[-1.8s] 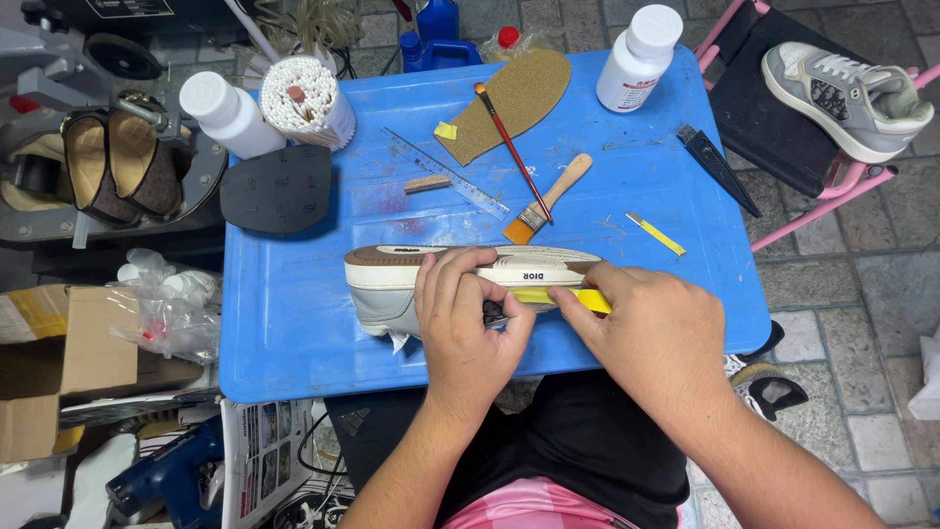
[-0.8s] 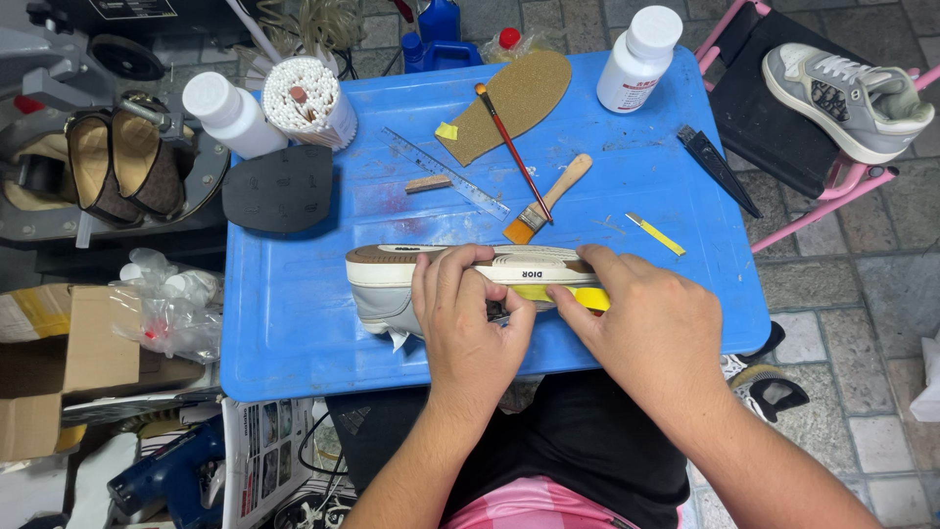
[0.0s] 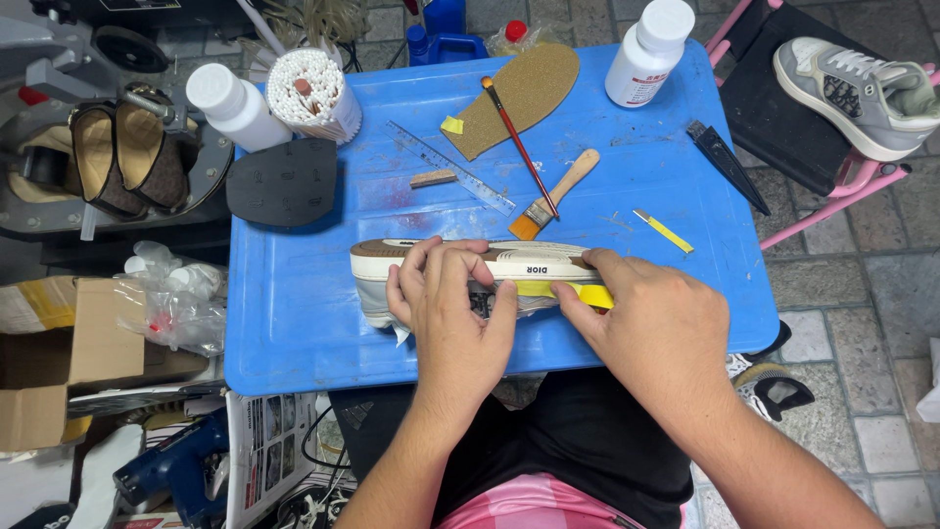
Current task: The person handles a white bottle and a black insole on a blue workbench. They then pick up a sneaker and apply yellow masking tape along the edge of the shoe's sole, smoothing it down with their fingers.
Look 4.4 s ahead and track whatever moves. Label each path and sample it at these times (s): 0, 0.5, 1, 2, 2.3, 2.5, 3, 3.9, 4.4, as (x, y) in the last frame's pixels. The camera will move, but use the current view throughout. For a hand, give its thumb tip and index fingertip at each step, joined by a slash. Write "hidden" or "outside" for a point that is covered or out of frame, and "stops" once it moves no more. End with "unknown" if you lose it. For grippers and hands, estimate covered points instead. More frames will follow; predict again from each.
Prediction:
yellow masking tape roll: (599, 295) (598, 293) (598, 290) (633, 282) (644, 283) (651, 283) (650, 282) (636, 282) (640, 278)
left hand: (510, 288)/(484, 278) (511, 284)/(506, 228) (533, 287)/(535, 244) (544, 271)/(546, 237) (543, 271)/(545, 237) (541, 270)/(545, 239) (544, 271)/(546, 237) (545, 281)/(540, 232) (565, 262)/(554, 227)
right hand: (559, 291)/(591, 264) (558, 287)/(590, 258) (557, 288)/(590, 255) (599, 331)/(578, 287) (600, 328)/(582, 285) (603, 325)/(581, 280) (602, 323)/(579, 275) (595, 318)/(576, 272) (595, 322)/(578, 268)

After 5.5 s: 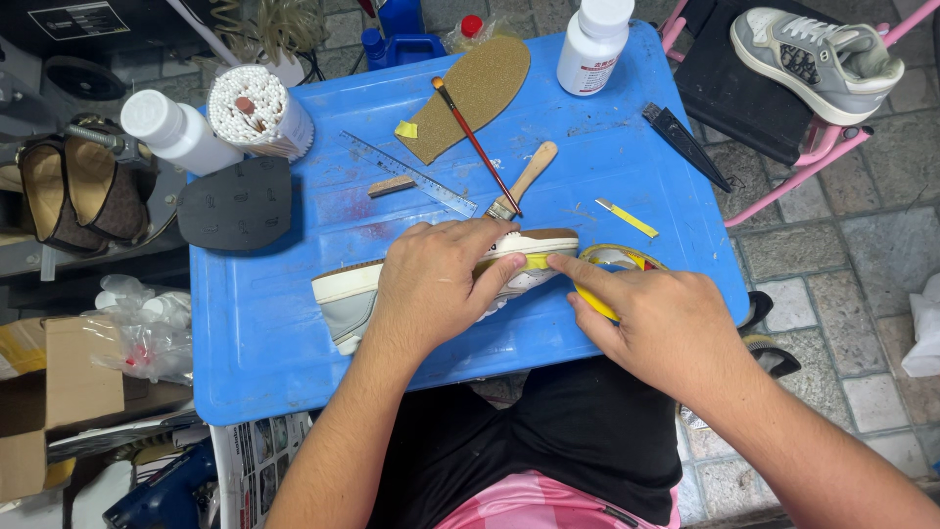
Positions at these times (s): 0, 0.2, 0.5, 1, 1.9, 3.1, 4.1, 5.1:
grey and white Dior sneaker: (441, 285) (442, 285) (442, 285) (442, 285) (439, 287) (435, 283) (437, 283) (422, 374)
yellow masking tape roll: (617, 276) (618, 277) (624, 277) (633, 271) (631, 275) (621, 260) (623, 262) (575, 285)
left hand: (522, 261)/(508, 229) (521, 262)/(509, 226) (523, 265)/(512, 234) (523, 263)/(511, 233) (536, 258)/(510, 239) (512, 251)/(515, 222) (514, 255)/(516, 226) (491, 325)/(468, 295)
right hand: (574, 307)/(557, 260) (575, 306)/(559, 262) (576, 307)/(558, 263) (576, 307)/(549, 259) (572, 309)/(552, 261) (569, 297)/(554, 256) (575, 296)/(555, 258) (571, 342)/(544, 315)

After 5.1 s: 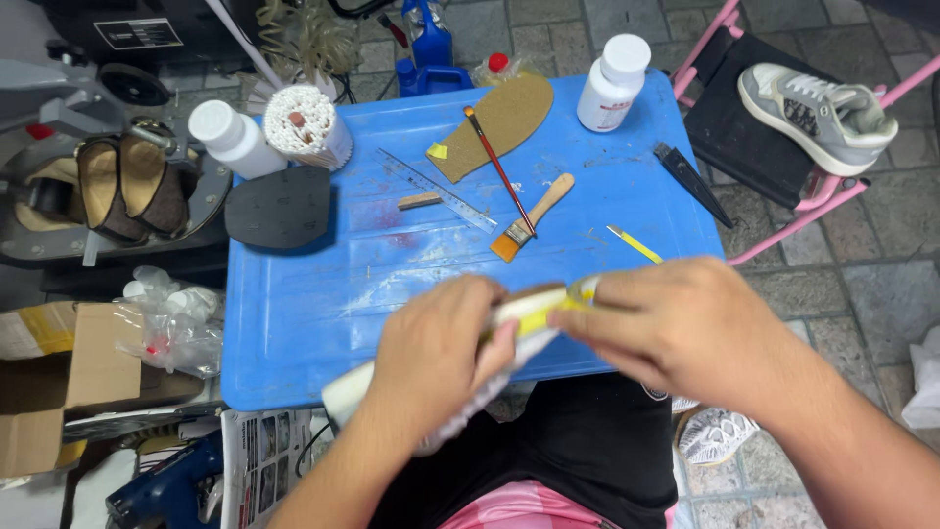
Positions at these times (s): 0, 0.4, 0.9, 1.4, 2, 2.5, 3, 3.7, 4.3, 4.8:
grey and white Dior sneaker: (448, 367) (495, 431) (480, 434) (470, 443) (472, 441) (472, 442) (471, 441) (476, 441) (482, 432) (475, 431)
yellow masking tape roll: (595, 291) (595, 350) (593, 354) (591, 363) (594, 375) (596, 372) (598, 373) (585, 370) (581, 383) (587, 377)
left hand: (513, 327)/(494, 297) (507, 400)/(486, 374) (506, 411)/(500, 338) (504, 414)/(548, 336) (498, 425)/(534, 343) (504, 429)/(534, 343) (506, 425)/(532, 340) (498, 409)/(512, 344) (507, 433)/(505, 373) (493, 435)/(489, 377)
right hand: (589, 344)/(565, 317) (581, 417)/(540, 386) (583, 415)/(551, 380) (578, 423)/(545, 389) (595, 433)/(530, 391) (595, 430)/(530, 389) (590, 425)/(529, 388) (563, 429)/(523, 388) (595, 468)/(547, 434) (590, 462)/(529, 409)

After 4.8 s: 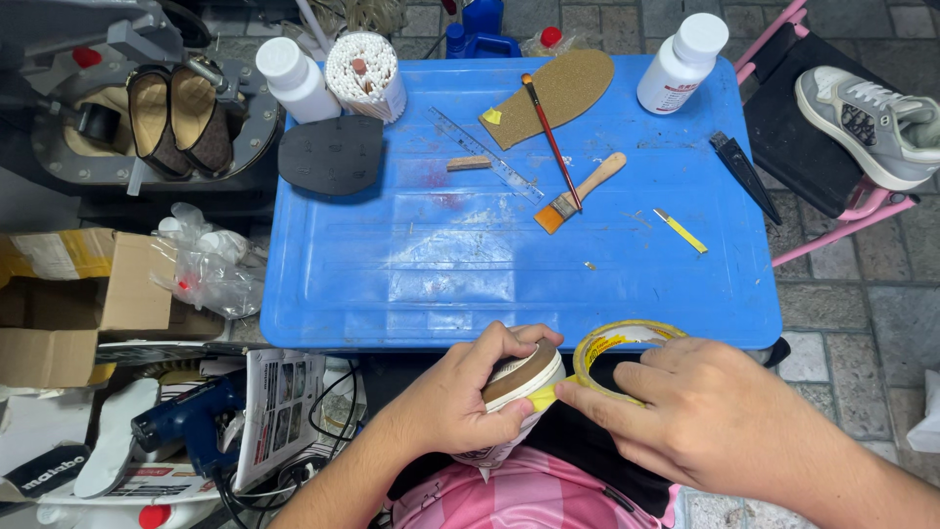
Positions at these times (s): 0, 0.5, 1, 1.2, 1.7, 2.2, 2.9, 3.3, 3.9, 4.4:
grey and white Dior sneaker: (508, 403) (507, 402) (511, 403) (507, 403) (494, 413) (476, 421) (478, 425) (478, 426) (478, 426) (518, 410)
yellow masking tape roll: (629, 360) (632, 355) (621, 360) (607, 365) (584, 369) (571, 384) (588, 384) (589, 381) (581, 380) (660, 401)
left hand: (526, 408)/(526, 351) (524, 410)/(521, 353) (525, 409)/(519, 358) (518, 414)/(522, 356) (538, 431)/(532, 355) (490, 428)/(510, 363) (488, 443)/(510, 369) (487, 445)/(512, 370) (491, 442)/(510, 367) (559, 435)/(557, 331)
right hand: (622, 444)/(568, 385) (621, 440)/(564, 380) (609, 441)/(558, 387) (596, 435)/(551, 395) (571, 425)/(549, 402) (573, 461)/(523, 413) (582, 470)/(524, 411) (581, 463)/(525, 413) (575, 451)/(524, 414) (662, 463)/(592, 387)

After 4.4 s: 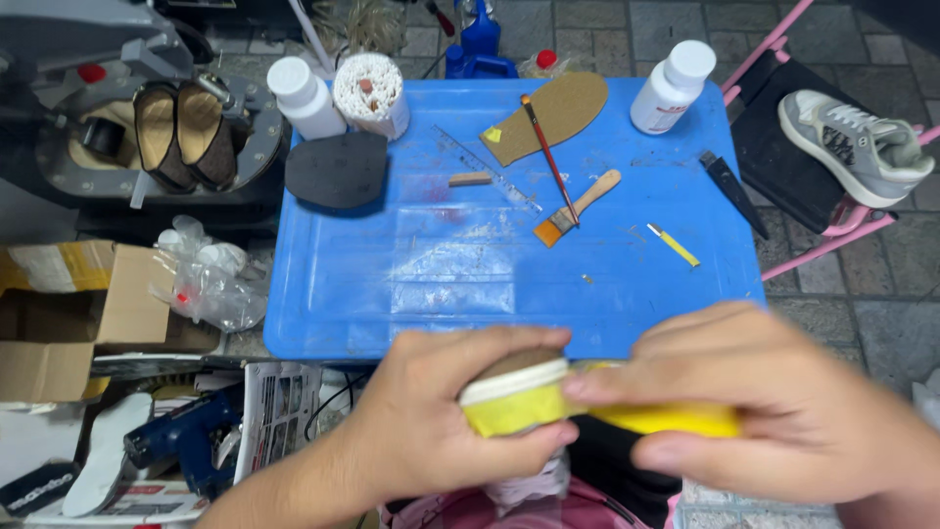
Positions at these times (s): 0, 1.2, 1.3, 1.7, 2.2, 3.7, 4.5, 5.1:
grey and white Dior sneaker: (517, 414) (594, 270) (594, 270) (602, 271) (613, 272) (608, 265) (619, 272) (619, 274)
yellow masking tape roll: (654, 404) (539, 291) (542, 290) (605, 289) (654, 289) (661, 271) (666, 304) (666, 319)
left hand: (557, 438)/(554, 337) (519, 331)/(518, 275) (523, 333)/(521, 275) (542, 342)/(537, 285) (557, 333)/(547, 265) (552, 328)/(564, 281) (542, 322)/(554, 273) (539, 318)/(550, 277)
right hand: (656, 464)/(588, 391) (526, 350)/(502, 321) (532, 351)/(506, 320) (595, 350)/(565, 311) (669, 365)/(598, 324) (656, 346)/(584, 294) (634, 370)/(576, 312) (616, 379)/(576, 321)

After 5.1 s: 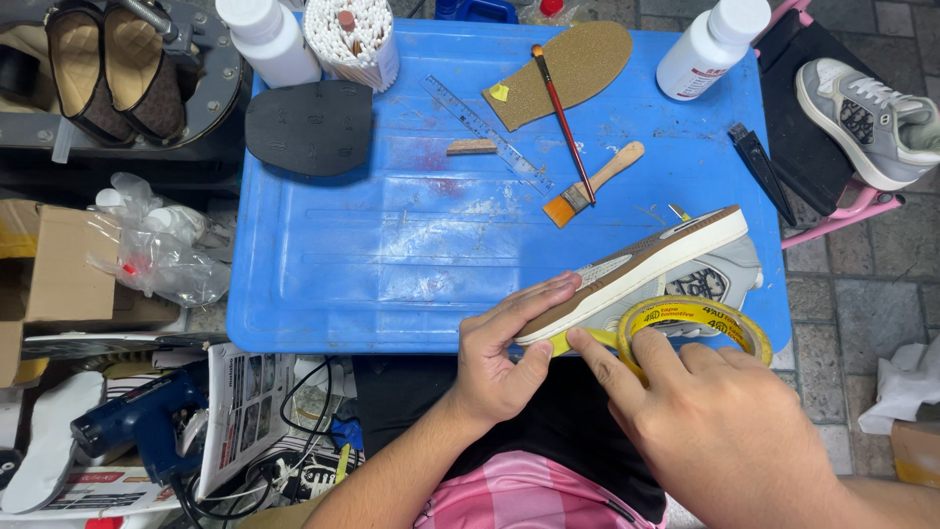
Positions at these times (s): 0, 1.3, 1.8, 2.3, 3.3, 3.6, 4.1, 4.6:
yellow masking tape roll: (693, 342) (710, 342) (718, 325) (717, 314) (677, 308) (666, 321) (692, 318) (710, 311)
left hand: (552, 336)/(567, 288) (546, 324)/(558, 275) (548, 327)/(560, 277) (548, 330)/(559, 280) (542, 322)/(552, 271) (544, 323)/(551, 283) (544, 330)/(555, 277) (550, 330)/(554, 273)
right hand: (630, 403)/(590, 335) (635, 400)/(590, 329) (670, 382)/(598, 324) (665, 377)/(597, 318) (631, 373)/(570, 306) (641, 402)/(595, 357) (663, 387)/(598, 325) (651, 377)/(592, 313)

